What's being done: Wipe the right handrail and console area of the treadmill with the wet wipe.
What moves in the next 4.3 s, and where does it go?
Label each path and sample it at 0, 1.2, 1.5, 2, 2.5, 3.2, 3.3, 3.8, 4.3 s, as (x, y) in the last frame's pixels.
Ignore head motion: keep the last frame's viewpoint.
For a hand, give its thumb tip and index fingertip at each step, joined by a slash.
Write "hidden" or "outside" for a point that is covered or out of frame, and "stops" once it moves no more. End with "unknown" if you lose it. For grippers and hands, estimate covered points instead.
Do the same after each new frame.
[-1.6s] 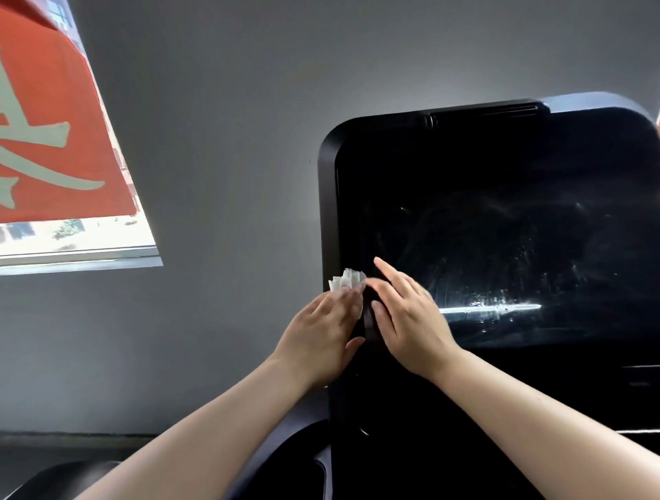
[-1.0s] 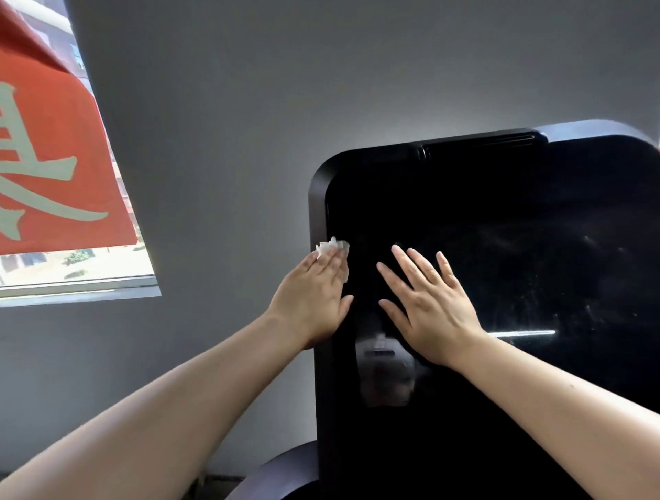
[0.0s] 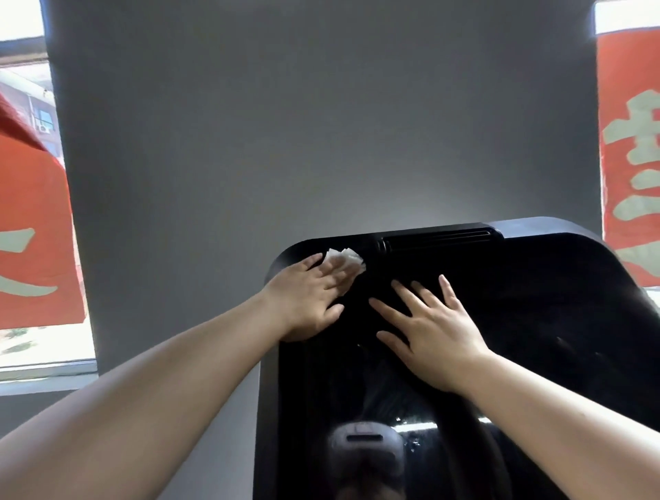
white wet wipe: (345, 263) (319, 280) (327, 349) (321, 369) (333, 314) (360, 292) (409, 284) (356, 344) (379, 334)
left hand: (347, 299)/(361, 261) (337, 309)/(333, 268) (352, 409)/(350, 335) (300, 402)/(298, 367) (284, 414)/(289, 360) (286, 410)/(290, 362) (293, 414)/(290, 364) (285, 407)/(290, 359) (279, 417)/(290, 360)
right hand: (383, 332)/(367, 287) (384, 316)/(375, 280) (383, 319)/(375, 288) (318, 417)/(319, 378) (327, 330)/(331, 289) (349, 313)/(354, 277) (395, 303)/(405, 271) (352, 382)/(349, 336) (375, 368)/(366, 324)

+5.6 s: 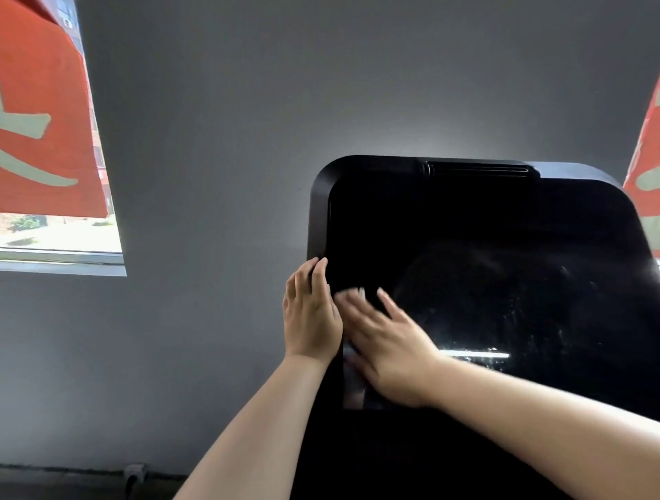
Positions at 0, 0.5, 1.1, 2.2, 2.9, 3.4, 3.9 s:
white wet wipe: (352, 300) (351, 330) (344, 360) (358, 409) (390, 260) (412, 247) (439, 230)
left hand: (322, 287)/(321, 263) (322, 285)/(322, 262) (309, 395)/(304, 344) (334, 438)/(308, 364) (334, 320)/(354, 273) (345, 294)/(357, 276) (350, 294)/(356, 278)
right hand: (348, 351)/(340, 309) (350, 397)/(344, 348) (346, 424)/(337, 370) (356, 495)/(345, 433) (388, 291)/(375, 256) (415, 274)/(401, 240) (429, 252)/(430, 215)

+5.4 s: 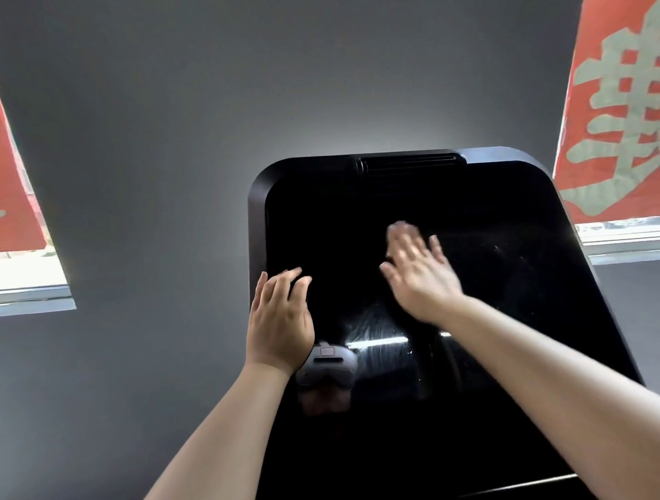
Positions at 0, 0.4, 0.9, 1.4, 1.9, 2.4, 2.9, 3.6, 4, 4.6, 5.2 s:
white wet wipe: (400, 235) (418, 234) (402, 257) (373, 292) (363, 348) (362, 400) (358, 332) (372, 401) (391, 370) (397, 322) (398, 318)
right hand: (382, 261)/(391, 221) (406, 254)/(411, 217) (385, 283)/(385, 245) (360, 340)/(357, 294) (368, 413)/(355, 362) (387, 448)/(360, 401) (368, 378)/(350, 328) (370, 407)/(357, 387) (389, 359)/(388, 353) (378, 360)/(389, 324) (400, 368)/(388, 323)

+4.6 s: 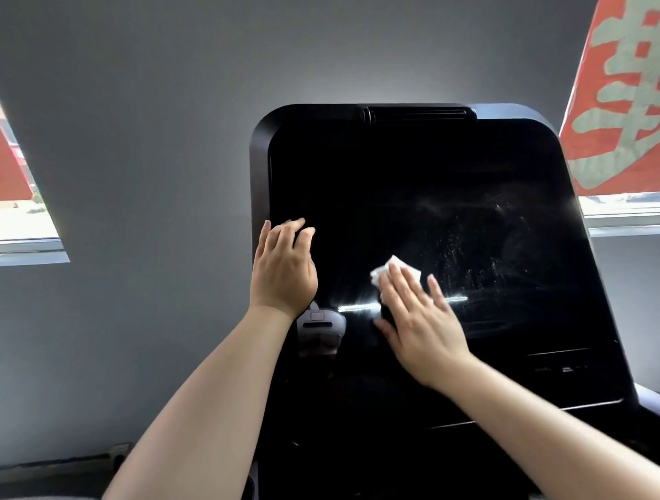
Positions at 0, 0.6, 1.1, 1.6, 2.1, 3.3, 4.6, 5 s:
white wet wipe: (395, 274) (396, 271) (429, 257) (465, 288) (467, 283) (350, 329) (415, 340) (422, 355)
left hand: (300, 250)/(305, 233) (301, 251)/(305, 233) (300, 251)/(304, 233) (315, 289)/(319, 264) (340, 318)/(346, 293) (327, 310)/(335, 278) (443, 385)/(406, 342) (444, 417)/(420, 358)
right hand: (375, 308)/(387, 276) (396, 317)/(386, 277) (408, 290)/(415, 252) (445, 323)/(454, 279) (436, 313)/(449, 271) (354, 392)/(337, 349) (474, 383)/(447, 359) (471, 380)/(455, 341)

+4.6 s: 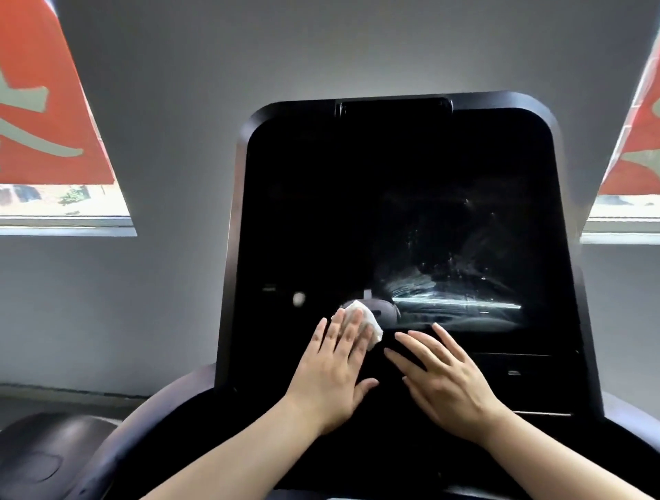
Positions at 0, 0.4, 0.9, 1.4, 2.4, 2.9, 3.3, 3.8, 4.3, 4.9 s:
white wet wipe: (361, 322) (364, 336) (376, 313) (387, 287) (399, 249) (395, 275) (386, 264) (382, 196) (376, 155) (343, 155)
left hand: (374, 365)/(356, 324) (369, 392)/(365, 339) (387, 357)/(378, 310) (398, 337)/(395, 289) (410, 284)/(404, 253) (394, 312)/(383, 288) (390, 300)/(373, 282) (391, 219)/(384, 196) (382, 174)/(384, 149) (348, 176)/(349, 147)
right hand: (404, 367)/(387, 343) (404, 364)/(397, 327) (409, 354)/(409, 311) (421, 295)/(438, 260) (424, 277)/(444, 246) (425, 274)/(443, 247) (424, 278)/(444, 249) (421, 276)/(442, 252) (422, 275)/(443, 248) (420, 281)/(444, 247)

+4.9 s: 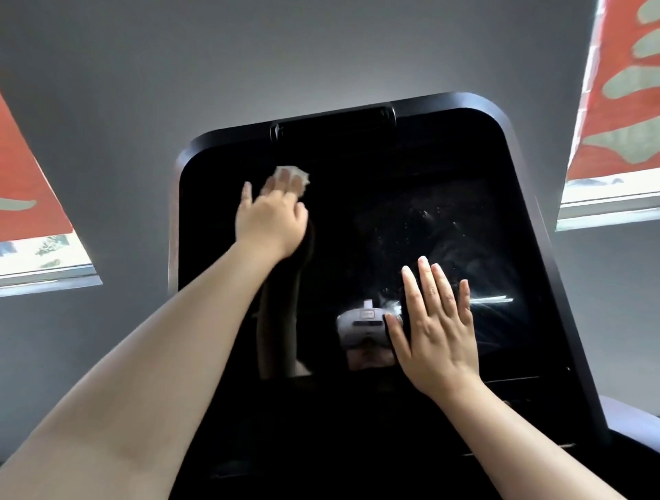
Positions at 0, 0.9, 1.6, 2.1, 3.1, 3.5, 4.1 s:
white wet wipe: (289, 180) (412, 196) (343, 205) (383, 265) (464, 165) (457, 173) (427, 197)
left hand: (297, 202)/(295, 171) (416, 223)/(424, 188) (337, 225)/(346, 196) (371, 293)/(391, 275) (351, 202)/(353, 163) (348, 203)/(353, 165) (367, 252)/(370, 212)
right hand: (389, 309)/(411, 267) (390, 309)/(415, 265) (396, 309)/(414, 266) (395, 314)/(390, 271) (439, 185)/(462, 159) (435, 194)/(452, 163) (421, 231)/(428, 197)

